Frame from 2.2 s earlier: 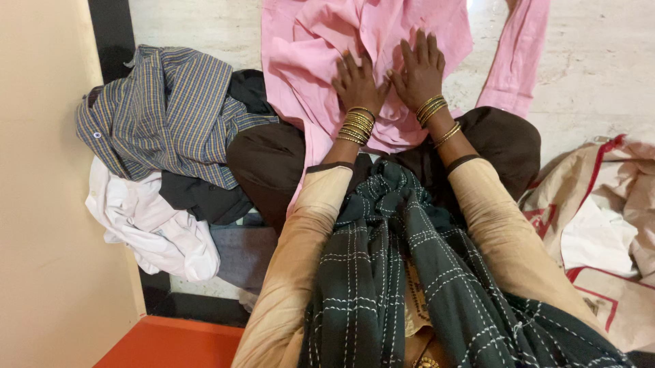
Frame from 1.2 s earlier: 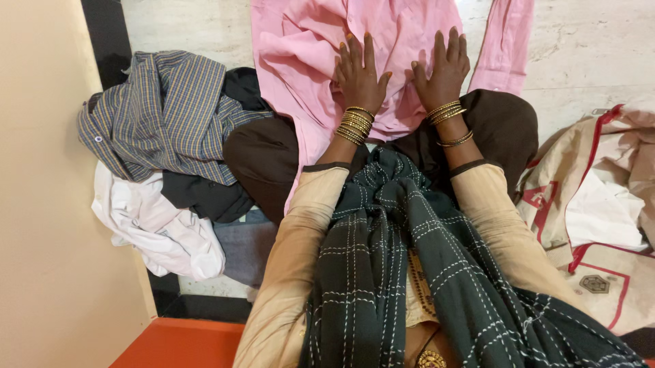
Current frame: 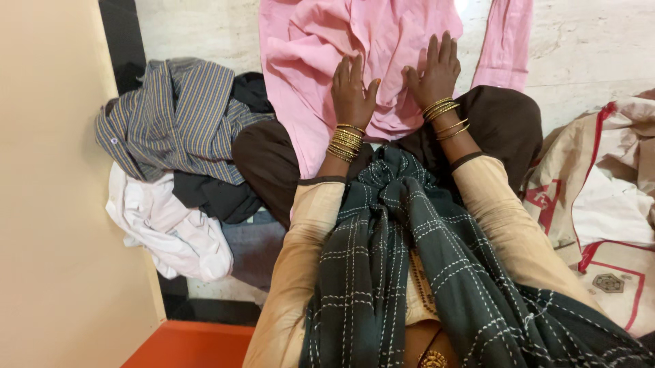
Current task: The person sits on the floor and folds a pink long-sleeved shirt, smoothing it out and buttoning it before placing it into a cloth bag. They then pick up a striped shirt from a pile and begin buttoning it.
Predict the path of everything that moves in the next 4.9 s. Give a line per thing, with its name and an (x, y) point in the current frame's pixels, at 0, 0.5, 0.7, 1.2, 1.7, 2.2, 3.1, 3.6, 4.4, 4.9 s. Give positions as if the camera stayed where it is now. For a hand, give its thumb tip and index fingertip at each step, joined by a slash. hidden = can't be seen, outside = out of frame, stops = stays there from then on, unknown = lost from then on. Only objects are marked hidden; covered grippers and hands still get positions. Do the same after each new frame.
pink long-sleeved shirt: (368, 49) (364, 49) (363, 43) (381, 30) (377, 32) (380, 36) (381, 37) (375, 35) (369, 26) (384, 36)
left hand: (378, 81)/(358, 54) (375, 83)/(356, 54) (375, 83)/(354, 56) (374, 81)/(352, 53) (378, 88)/(358, 61) (381, 88)/(360, 59) (382, 86)/(360, 57) (377, 89)/(352, 58) (369, 83)/(352, 61) (393, 89)/(374, 48)
right hand: (408, 69)/(436, 36) (409, 70)/(437, 38) (409, 71)/(436, 39) (414, 67)/(439, 36) (418, 74)/(444, 42) (418, 76)/(445, 43) (418, 74)/(444, 42) (414, 71)/(440, 41) (393, 87)/(417, 46) (416, 72)/(417, 48)

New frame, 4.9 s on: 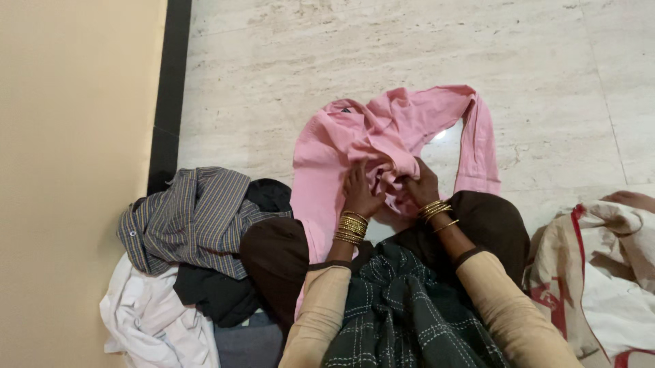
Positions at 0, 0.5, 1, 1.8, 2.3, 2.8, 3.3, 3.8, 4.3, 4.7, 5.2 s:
pink long-sleeved shirt: (377, 151) (370, 161) (219, 135) (392, 156) (392, 154) (391, 152) (412, 160) (428, 169) (354, 109) (359, 124) (357, 142)
left hand: (386, 189)/(369, 159) (375, 183)/(356, 156) (243, 142)/(210, 137) (382, 189)/(362, 160) (392, 179)/(382, 177) (368, 155)/(373, 146) (379, 189)/(382, 168) (358, 144)/(355, 145) (369, 132)/(341, 112) (351, 182)/(350, 159) (369, 213)/(362, 202)
right hand: (404, 177)/(403, 160) (408, 174)/(416, 150) (407, 182)/(412, 170) (452, 150)/(473, 138) (427, 128)/(445, 140) (397, 107)/(402, 98) (413, 104)/(411, 104) (635, 94)/(624, 95) (454, 87)/(459, 76) (469, 150)/(472, 149) (422, 194)/(424, 189)

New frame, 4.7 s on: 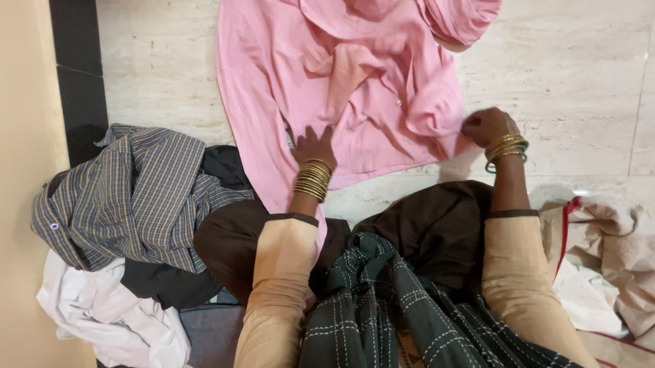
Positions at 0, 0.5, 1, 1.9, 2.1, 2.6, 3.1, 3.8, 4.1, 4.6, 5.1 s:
pink long-sleeved shirt: (338, 82) (335, 105) (338, 100) (327, 102) (327, 102) (329, 98) (329, 101) (332, 112) (330, 112) stops
left hand: (327, 154)/(326, 125) (346, 191)/(338, 176) (377, 177)/(373, 168) (361, 128)/(359, 128) (365, 125)/(362, 125) (366, 125)/(366, 124) (364, 124)/(363, 121) (357, 169)/(350, 149) (367, 158)/(369, 156) (372, 159)/(368, 160) (374, 152)/(369, 152)
right hand: (464, 123)/(468, 121) (407, 172)/(408, 166) (379, 151)/(377, 149) (372, 127)/(373, 126) (372, 127)/(373, 129) (371, 127)/(372, 124) (371, 127)/(370, 125) (376, 157)/(381, 151) (383, 147)/(386, 146) (391, 143)/(394, 140) (391, 152)/(395, 150)

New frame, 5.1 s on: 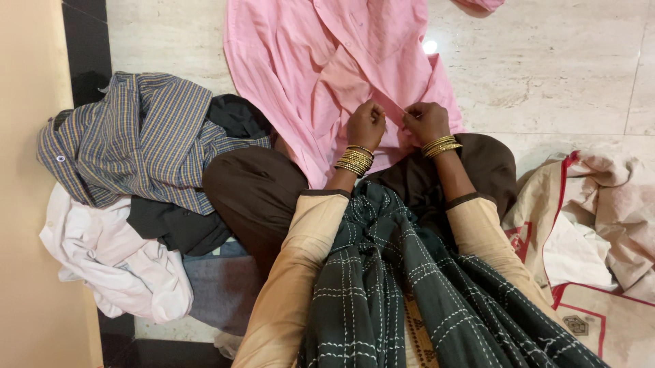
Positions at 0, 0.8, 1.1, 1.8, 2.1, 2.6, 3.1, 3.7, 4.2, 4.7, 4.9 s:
pink long-sleeved shirt: (340, 66) (342, 63) (340, 64) (340, 61) (340, 64) (336, 73) (335, 79) (341, 65) (345, 63) (355, 34) (352, 37)
left hand: (384, 114)/(380, 114) (391, 113)/(387, 112) (390, 113)/(387, 113) (383, 115)/(377, 106) (381, 116)/(378, 107) (373, 130)/(360, 99) (370, 148)/(373, 136) (297, 74)/(266, 69) (258, 38)/(242, 36) (338, 24)/(326, 5) (373, 105)/(370, 95)
right hand: (402, 114)/(406, 112) (398, 112)/(404, 112) (398, 113)/(396, 113) (392, 118)/(393, 115) (392, 118)/(392, 114) (423, 120)/(437, 93) (416, 130)/(424, 122) (411, 75)/(419, 63) outside unknown

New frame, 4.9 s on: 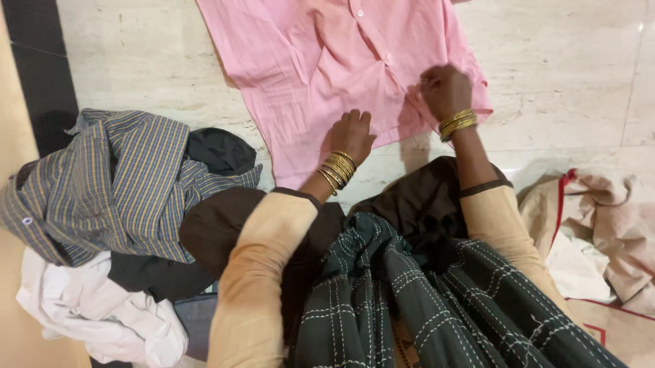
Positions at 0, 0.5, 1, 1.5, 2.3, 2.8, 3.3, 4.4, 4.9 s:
pink long-sleeved shirt: (343, 59) (345, 48) (337, 47) (328, 55) (342, 44) (346, 56) (339, 61) (326, 54) (322, 103)
left hand: (370, 132)/(366, 121) (372, 147)/(364, 133) (368, 147)/(368, 142) (398, 159)/(387, 149) (295, 77)/(266, 63) (357, 120)/(329, 89) (380, 147)/(349, 110) (407, 60)/(411, 49) (287, 89)/(257, 92)
right hand: (423, 77)/(423, 73) (402, 119)/(403, 117) (415, 113)/(417, 97) (445, 30)/outside (373, 95)/(380, 52) (370, 120)/(383, 79) (416, 63)/(428, 38) (366, 138)/(365, 121) (416, 90)/(411, 79)

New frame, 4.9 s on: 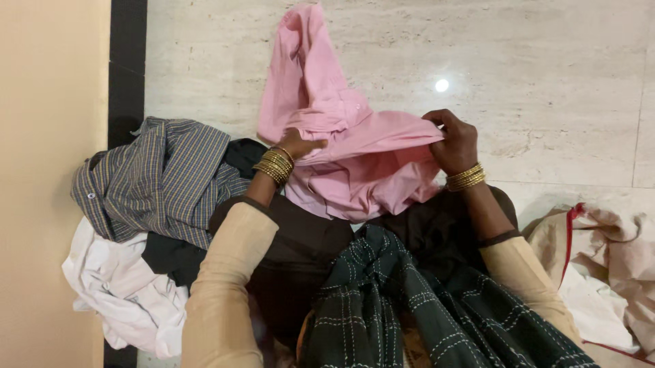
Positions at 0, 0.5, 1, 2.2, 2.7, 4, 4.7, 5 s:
pink long-sleeved shirt: (343, 138) (356, 93) (331, 45) (410, 96) (396, 98) (436, 91) (415, 94) (431, 88)
right hand: (428, 133)/(424, 123) (515, 60)/(518, 52) (596, 80)/(592, 67) (355, 171)/(352, 150) (309, 167)/(306, 160) (329, 136)/(332, 113) (464, 128)/(490, 91) (505, 117)/(540, 89)

